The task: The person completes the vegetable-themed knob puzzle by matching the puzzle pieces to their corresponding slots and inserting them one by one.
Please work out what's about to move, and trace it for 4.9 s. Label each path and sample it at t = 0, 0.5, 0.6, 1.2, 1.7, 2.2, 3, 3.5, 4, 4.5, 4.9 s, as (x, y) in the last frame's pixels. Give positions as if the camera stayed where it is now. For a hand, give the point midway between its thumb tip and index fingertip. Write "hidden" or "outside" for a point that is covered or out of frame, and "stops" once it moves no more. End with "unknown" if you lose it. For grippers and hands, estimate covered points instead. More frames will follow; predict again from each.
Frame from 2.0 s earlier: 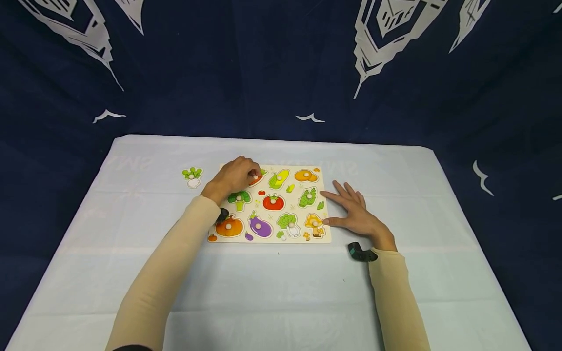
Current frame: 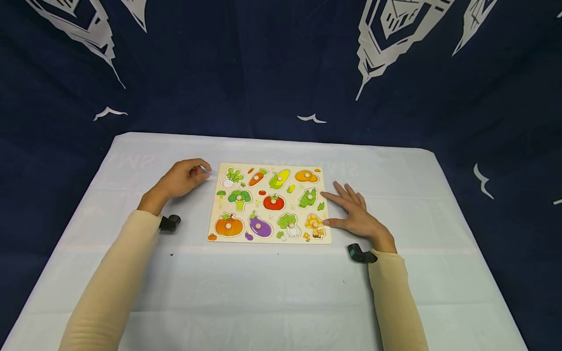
white radish puzzle piece with green leaves: (193, 176) (193, 176) (193, 176) (193, 176) (194, 177) (193, 176) (193, 176) (193, 176) (200, 176) (208, 174) (212, 174)
left hand: (215, 174) (202, 175) (200, 174) (200, 175) (201, 176) (200, 175) (200, 175) (200, 175) (205, 174) (214, 173) (218, 172)

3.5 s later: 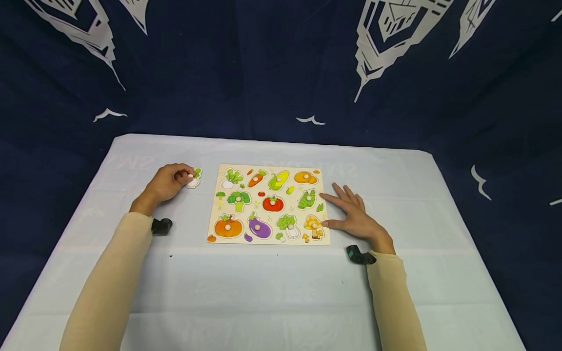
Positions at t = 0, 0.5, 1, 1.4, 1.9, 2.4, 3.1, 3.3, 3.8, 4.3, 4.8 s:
white radish puzzle piece with green leaves: (192, 177) (199, 177) (207, 175) (212, 176) (217, 176) (222, 177) (230, 178) stops
left hand: (199, 176) (205, 175) (213, 174) (217, 173) (222, 173) (228, 175) (235, 177) stops

